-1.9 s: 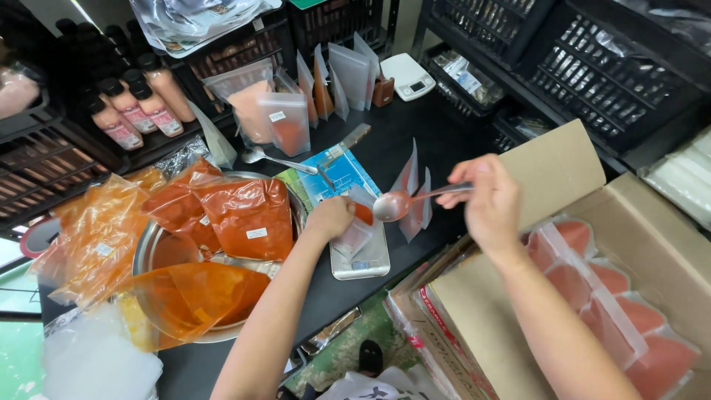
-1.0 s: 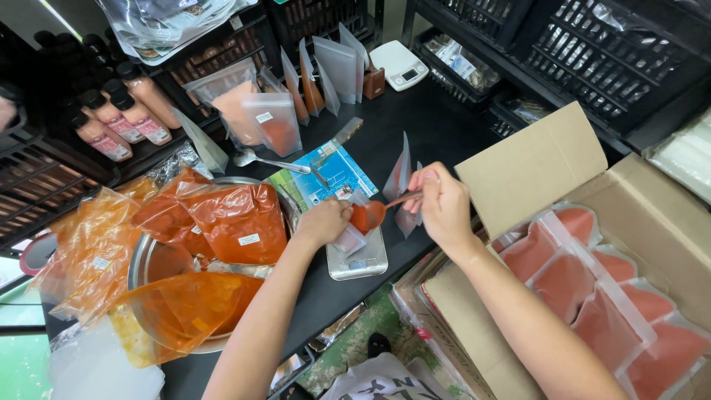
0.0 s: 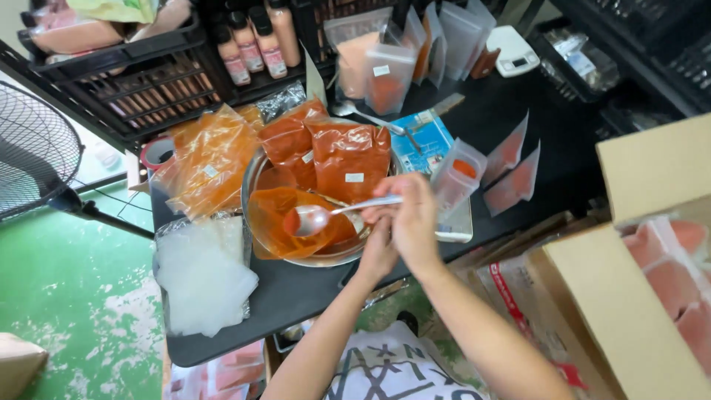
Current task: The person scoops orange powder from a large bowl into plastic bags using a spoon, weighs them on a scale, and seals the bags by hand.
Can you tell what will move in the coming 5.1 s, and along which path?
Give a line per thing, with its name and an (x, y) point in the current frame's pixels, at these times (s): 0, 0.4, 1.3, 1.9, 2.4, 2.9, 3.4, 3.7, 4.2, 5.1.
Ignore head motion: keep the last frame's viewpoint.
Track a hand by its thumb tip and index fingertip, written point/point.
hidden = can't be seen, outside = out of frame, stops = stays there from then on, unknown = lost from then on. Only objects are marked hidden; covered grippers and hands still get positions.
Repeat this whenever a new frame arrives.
frosted zip pouch with orange powder: (455, 180) (455, 180) (450, 199) (416, 253) (416, 255) (454, 196) (462, 174) (455, 188) stops
open orange-stained plastic bag: (298, 222) (298, 222) (298, 222) (298, 222) (298, 222) (298, 222) (298, 222) (298, 235) (310, 223) (332, 240)
left hand: (401, 221)/(394, 227) (372, 235)/(356, 239) (393, 253)/(393, 250) (390, 245)/(393, 243) (393, 237)/(391, 239) (410, 244)/(413, 230) (407, 262)/(407, 255) (338, 312)/(342, 306) (275, 220)/(262, 218) (307, 261)/(300, 270)
right hand: (414, 180)/(394, 189) (302, 228)/(314, 233) (458, 209)/(459, 210) (439, 262)/(435, 265) (437, 263)/(437, 264) (473, 204)/(473, 205) (422, 202)/(424, 182) (315, 287)/(310, 271) (328, 243)/(344, 254) (344, 249)/(343, 247)

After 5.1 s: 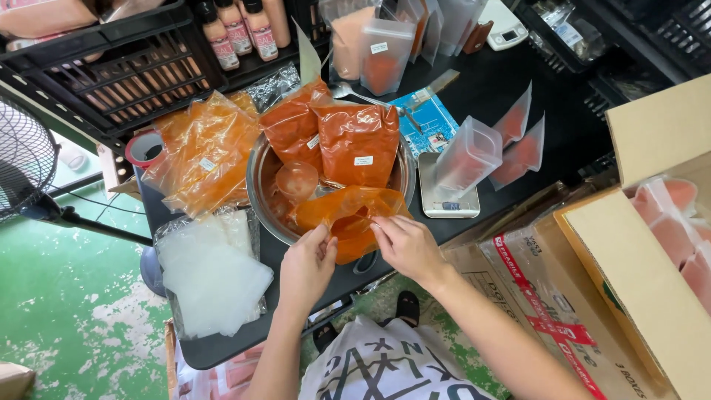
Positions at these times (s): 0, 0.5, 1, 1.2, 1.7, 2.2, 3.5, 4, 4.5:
long metal spoon: hidden hidden (371, 218) (394, 222) (502, 176) (519, 144) hidden hidden hidden
frosted zip pouch with orange powder: (465, 159) (465, 159) (465, 159) (465, 159) (465, 159) (465, 159) (465, 169) (449, 183) (466, 152)
left hand: (333, 242)/(327, 251) (340, 251)/(333, 260) (338, 246)/(332, 257) (337, 240)/(333, 249) (343, 233)/(340, 243) (342, 232)/(339, 241) (336, 222)/(338, 210) (343, 218)/(347, 214) (331, 222)/(333, 215)
right hand: (371, 226)/(369, 224) (366, 223)/(370, 230) (392, 214)/(386, 222) (441, 208)/(430, 217) (576, 177)/(570, 180) (544, 156)/(538, 163) (477, 174)/(480, 176) (472, 187)/(474, 192) (485, 159)/(492, 133)

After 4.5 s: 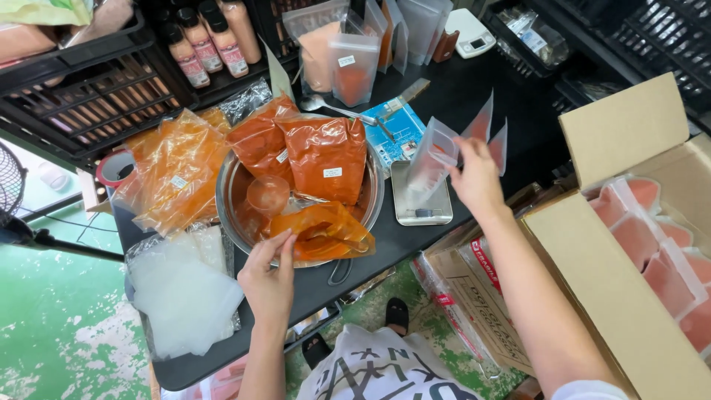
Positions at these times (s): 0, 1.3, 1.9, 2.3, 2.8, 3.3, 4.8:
frosted zip pouch with orange powder: (431, 162) (425, 171) (451, 219) (476, 234) (488, 238) (472, 232) (427, 218)
left hand: (290, 239)/(292, 231) (303, 242)/(304, 240) (451, 189)/(454, 181) (459, 188)/(468, 190) (463, 188)/(471, 187) (440, 187)/(446, 182) (227, 293)/(213, 287)
right hand: (448, 168)/(454, 143) (425, 137)/(429, 130) (451, 177)/(452, 186) (467, 188)/(482, 195) (488, 204)/(501, 214) (504, 219)/(504, 229) (257, 309)/(263, 322)

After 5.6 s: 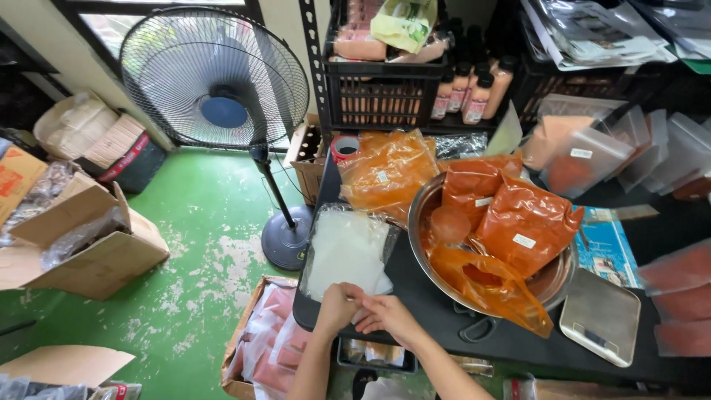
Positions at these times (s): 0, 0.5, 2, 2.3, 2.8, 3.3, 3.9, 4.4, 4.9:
empty frosted zip pouch: (361, 278) (372, 276) (326, 331) (329, 343) (348, 336) (353, 339) (354, 324) (352, 306) (422, 328)
translucent plastic funnel: (449, 224) (449, 224) (449, 224) (449, 224) (449, 224) (449, 224) (449, 224) (449, 222) (467, 233)
left hand: (362, 300)/(364, 302) (373, 294)/(374, 288) (280, 371)/(285, 363) (274, 369)/(278, 363) (303, 349)/(302, 349) (279, 351)/(274, 336) (384, 364)/(361, 303) (367, 313)/(346, 271) (441, 332)/(417, 289)
right hand: (362, 298)/(352, 305) (375, 293)/(373, 303) (360, 332)/(332, 300) (367, 345)/(344, 331) (372, 343)/(353, 307) (387, 343)/(374, 319) (378, 320)/(377, 314) (416, 240)/(420, 242) (482, 249)/(478, 251)

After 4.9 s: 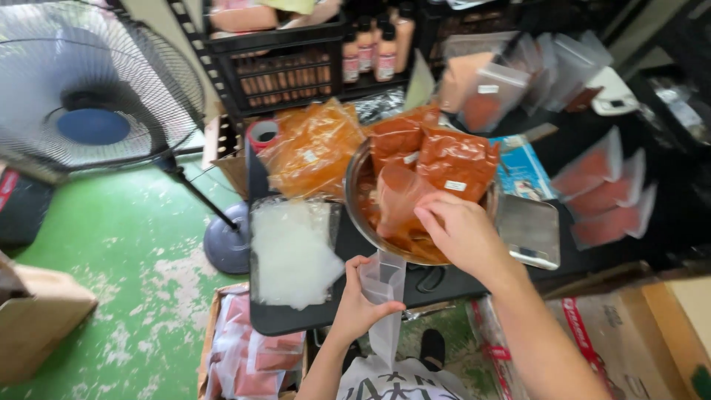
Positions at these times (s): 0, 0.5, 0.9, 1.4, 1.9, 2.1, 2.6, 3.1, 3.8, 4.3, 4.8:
long metal spoon: hidden hidden hidden hidden hidden hidden (498, 253) (511, 233) (437, 206) stops
open orange-stained plastic bag: (417, 239) (417, 239) (417, 239) (417, 239) (440, 236) (430, 239) (433, 236) (418, 217) (455, 170) (481, 138) (526, 134)
empty frosted zip pouch: (384, 302) (522, 301) (548, 210) (561, 213) (553, 213) stops
translucent plastic funnel: (404, 198) (587, 244) (613, 181) (607, 166) (615, 176) stops
left hand: (403, 301)/(371, 264) (582, 303)/(533, 235) (613, 223)/(569, 165) (588, 249)/(564, 176) (437, 216)/(437, 231) (413, 233)/(408, 238) (411, 267)/(393, 219) (401, 191)/(402, 184) (452, 144)/(433, 107) (442, 186)/(443, 186) (476, 186)/(464, 181)
right hand: (421, 211)/(419, 213) (598, 278)/(611, 268) (613, 207)/(621, 205) (605, 195)/(605, 189) (483, 256)/(476, 257) (462, 266)/(471, 267) (536, 274)/(533, 272) (538, 249)/(534, 259) (485, 149)/(480, 150) (544, 111)/(539, 116) (607, 111)/(602, 111)

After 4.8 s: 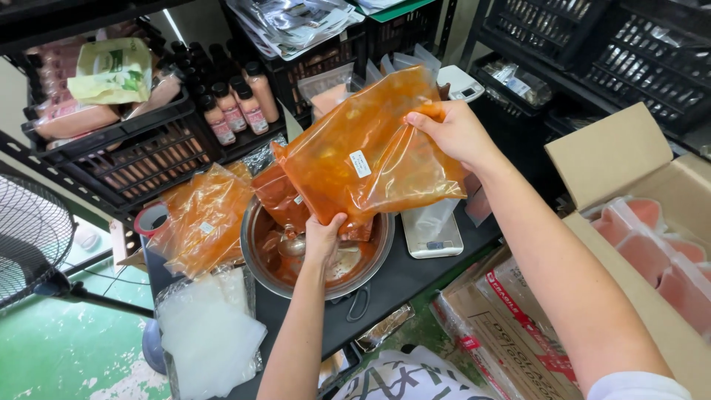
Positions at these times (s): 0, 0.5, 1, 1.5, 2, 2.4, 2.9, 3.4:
open orange-stained plastic bag: (372, 150) (412, 110) (409, 100) (401, 102) (413, 113) (427, 118) (439, 113) (454, 101)
left hand: (348, 209)/(339, 206) (334, 153)/(327, 142) (334, 139)/(332, 132) (323, 138)/(321, 131) (339, 123)/(334, 113) (336, 112)/(343, 102) (361, 87)/(361, 82) (371, 72)/(372, 50)
right hand: (402, 120)/(402, 120) (467, 84)/(468, 73) (456, 157)/(459, 121) (452, 154)/(453, 138) (467, 130)/(482, 110) (472, 137)/(477, 134) (478, 135)/(480, 137) (481, 138)/(482, 140)

